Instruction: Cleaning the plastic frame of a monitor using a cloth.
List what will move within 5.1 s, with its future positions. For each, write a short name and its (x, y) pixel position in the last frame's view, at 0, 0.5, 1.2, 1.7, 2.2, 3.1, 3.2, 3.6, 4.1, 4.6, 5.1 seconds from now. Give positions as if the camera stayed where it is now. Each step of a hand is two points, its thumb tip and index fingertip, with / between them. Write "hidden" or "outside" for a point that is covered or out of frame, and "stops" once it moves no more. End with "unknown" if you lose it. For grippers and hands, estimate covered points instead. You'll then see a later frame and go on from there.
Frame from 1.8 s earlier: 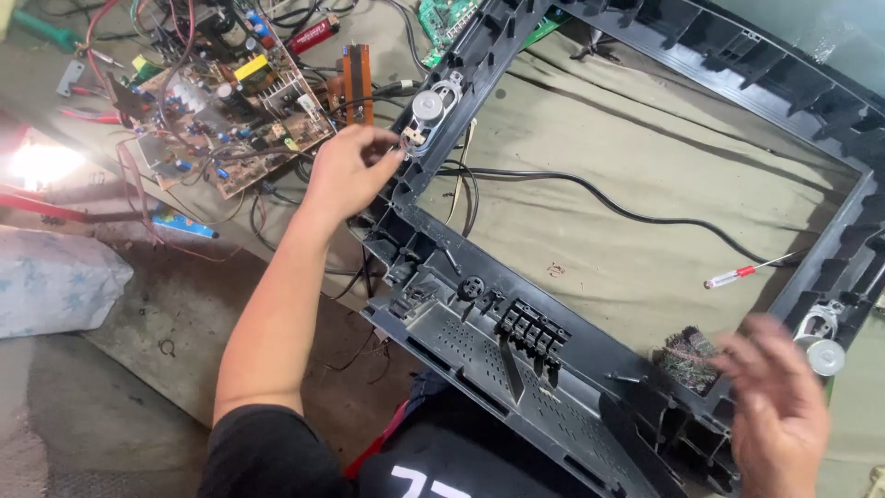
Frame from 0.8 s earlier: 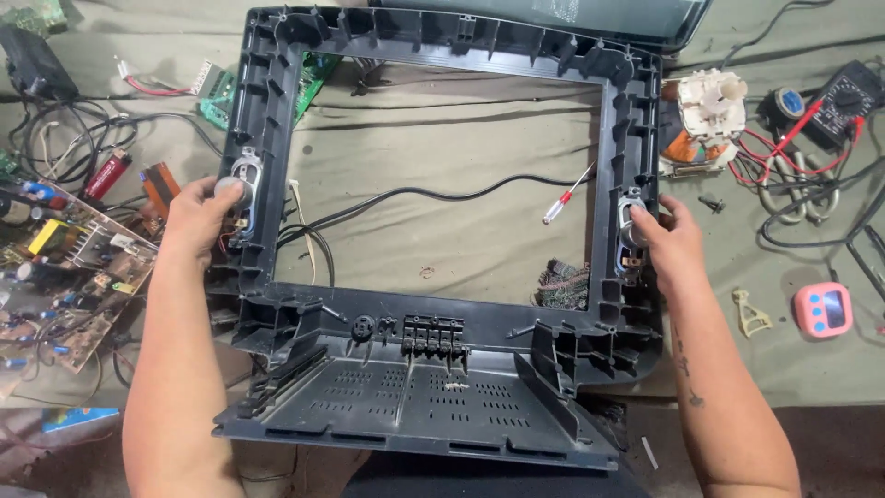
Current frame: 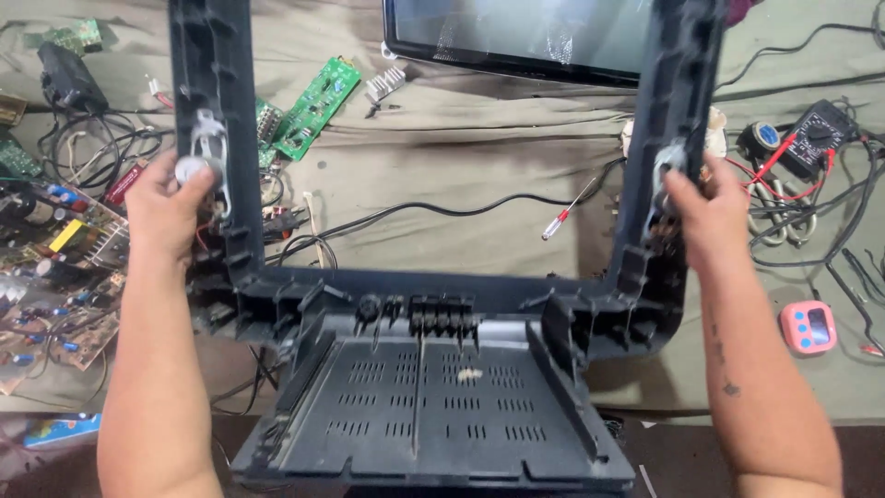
black plastic monitor frame: (440, 290) (445, 183) (447, 176) (447, 190) (444, 170) (434, 167) (433, 169) (429, 171) (431, 169) (439, 165) (471, 161)
left hand: (214, 174)/(187, 147) (227, 83)/(201, 57) (254, 63)/(244, 58) (253, 70)/(219, 67) (247, 77)/(220, 68) (332, 309)/(328, 304) (380, 326)/(371, 309) (439, 275)/(417, 269) (402, 272)/(375, 275) (475, 313)/(453, 300) (490, 326)/(486, 310)
right hand: (671, 175)/(699, 149) (703, 49)/(730, 16) (664, 40)/(676, 60) (637, 154)/(671, 124) (546, 274)/(547, 242) (545, 284)/(546, 245) (543, 284)/(545, 243) (531, 265)/(544, 233) (525, 270)/(541, 234) (539, 276)/(535, 233) (542, 287)/(528, 243)

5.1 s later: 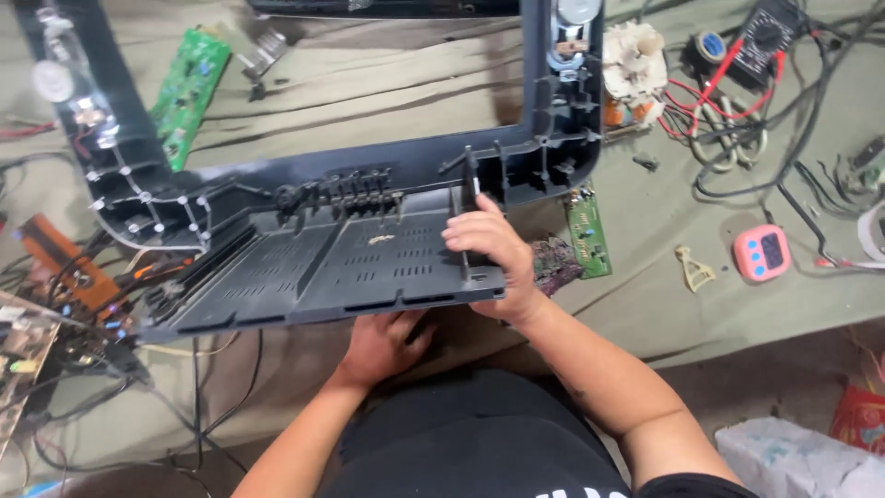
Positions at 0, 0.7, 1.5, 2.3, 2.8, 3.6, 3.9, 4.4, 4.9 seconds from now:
black plastic monitor frame: (357, 166) (375, 167) (340, 183) (363, 168) (372, 166) (350, 167) (344, 163) (347, 163) (352, 174)
dark patterned cloth: (553, 263) (540, 273) (479, 316) (484, 228) (485, 222) (416, 225) (414, 193) (424, 214) (443, 235)
left hand: (437, 324)/(430, 308) (395, 330)/(362, 310) (402, 325)/(367, 294) stops
right hand: (466, 307)/(449, 248) (517, 313)/(519, 265) (503, 350)/(492, 312) (503, 254)/(491, 259) (491, 241)/(483, 248) (432, 214)/(436, 221) (420, 187)/(421, 181) (422, 206)/(433, 189) (433, 241)/(445, 231)

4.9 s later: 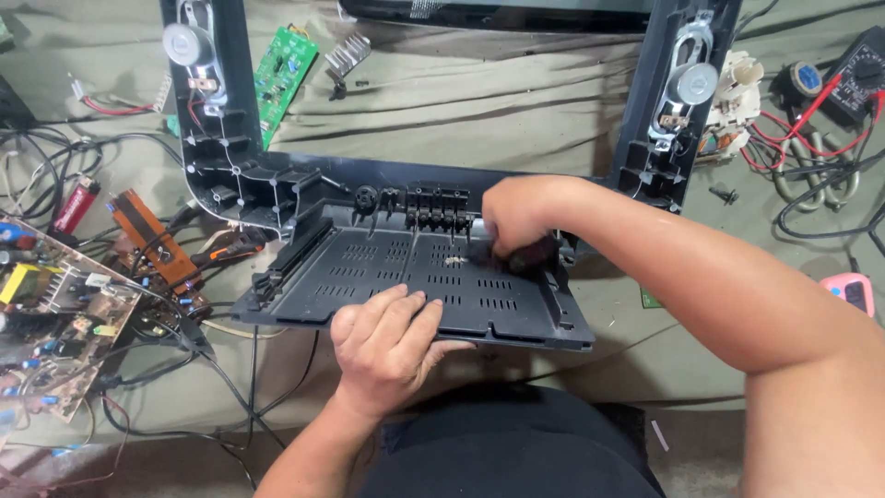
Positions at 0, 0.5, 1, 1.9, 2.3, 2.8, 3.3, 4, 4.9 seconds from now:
black plastic monitor frame: (440, 185) (434, 175) (434, 181) (468, 182) (471, 176) (469, 183) (468, 178) (468, 180) (479, 176)
dark patterned cloth: (514, 252) (441, 237) (497, 231) (572, 229) (591, 223) (573, 243) (582, 250) (605, 262) (566, 252)
right hand: (497, 256)/(510, 247) (462, 230)/(451, 228) (504, 215)/(502, 213) (568, 250)/(570, 241) (582, 254)/(565, 240) (567, 273)/(568, 259) (576, 267)/(586, 225) (612, 268)/(606, 253) (589, 277)/(569, 272)

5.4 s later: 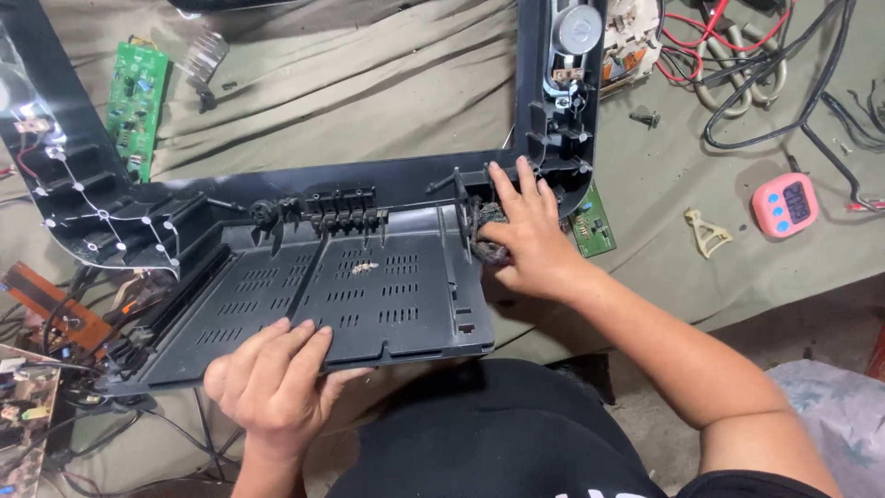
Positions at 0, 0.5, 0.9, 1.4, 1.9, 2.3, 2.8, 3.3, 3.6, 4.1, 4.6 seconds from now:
dark patterned cloth: (488, 235) (490, 240) (617, 204) (498, 247) (498, 262) (494, 261) (604, 193) (626, 184) (614, 113) (621, 89) (623, 51)
right hand: (505, 265)/(493, 247) (493, 229)/(497, 242) (611, 192)/(610, 196) (506, 239)/(510, 231) (513, 247)/(480, 233) (497, 242)/(483, 244) (585, 187)/(611, 166) (616, 152)/(623, 155) (604, 139)/(587, 129) (676, 74)/(598, 43) (697, 58)/(621, 8)

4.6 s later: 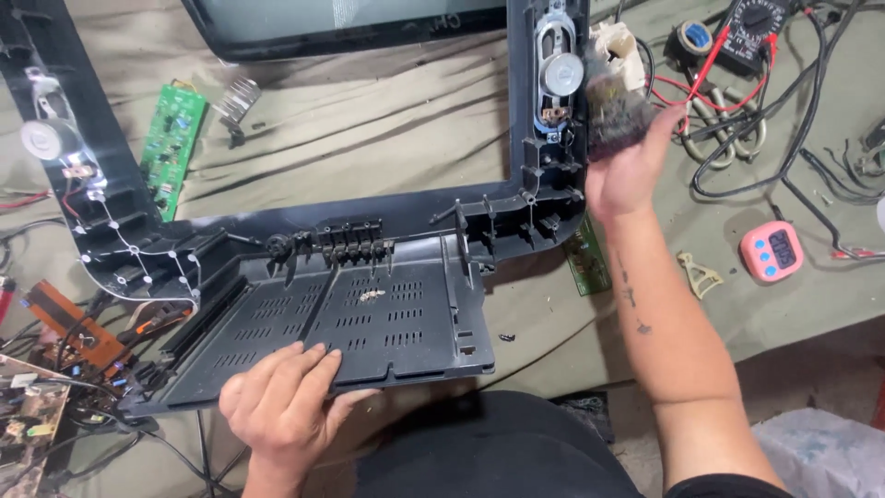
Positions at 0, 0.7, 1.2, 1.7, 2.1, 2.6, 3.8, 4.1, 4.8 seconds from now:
black plastic monitor frame: (350, 216) (326, 231) (262, 257) (243, 286) (264, 273) (262, 257) (273, 252) (278, 248) (282, 253)
dark patterned cloth: (615, 108) (580, 119) (605, 119) (524, 290) (270, 453) (97, 306) (146, 280) (159, 267) (103, 409)
left hand: (364, 391)/(338, 357) (376, 390)/(343, 359) (371, 406)/(328, 372) (371, 421)/(322, 387) outside/(242, 483) (111, 306)/(81, 307) (170, 322)/(163, 274) (145, 305)/(171, 267) (47, 390)/(77, 360)
right hand: (679, 117)/(613, 72) (568, 133)/(590, 128) (594, 123)/(613, 140) (522, 328)/(497, 251) (379, 441)/(312, 360) (359, 437)/(316, 359) (354, 444)/(306, 375) (357, 391)/(295, 381) (385, 379)/(330, 367)

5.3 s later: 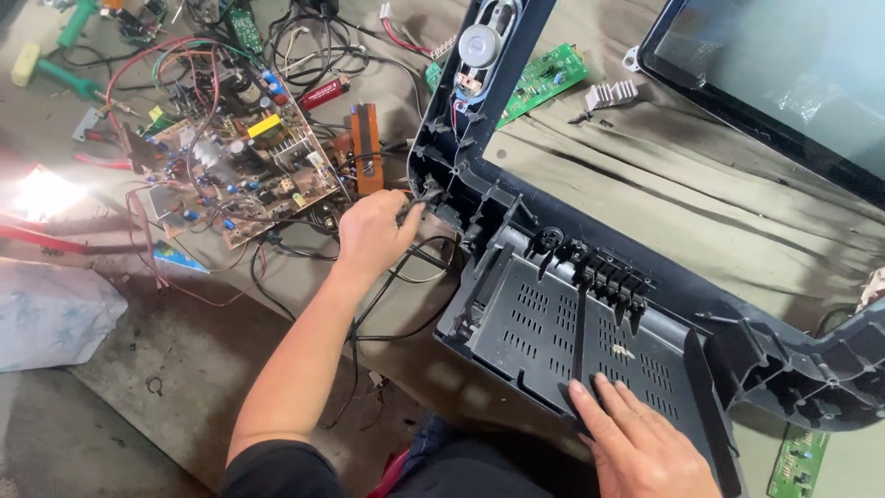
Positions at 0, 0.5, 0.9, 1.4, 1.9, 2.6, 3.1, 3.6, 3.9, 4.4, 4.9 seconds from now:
dark patterned cloth: (409, 210) (420, 192) (426, 204) (407, 237) (373, 244) (412, 209) (442, 233) (429, 192) (453, 190) (443, 187) (432, 192)
left hand: (418, 206)/(403, 212) (430, 198)/(424, 206) (422, 235)/(430, 204) (413, 238)/(409, 208) (364, 225)/(368, 222) (413, 202)/(407, 207) (444, 245)/(440, 199) (434, 227)/(431, 215) (429, 203)/(454, 198) (443, 207)/(449, 196) (393, 159)/(395, 141)
right hand: (591, 432)/(575, 385) (586, 434)/(572, 389) (580, 443)/(567, 401) (588, 442)/(573, 400) (598, 439)/(573, 400) (595, 440)/(573, 399) (594, 436)/(574, 395) (613, 420)/(588, 384) (609, 399)/(593, 365) (612, 411)/(599, 376) (614, 399)/(598, 366)

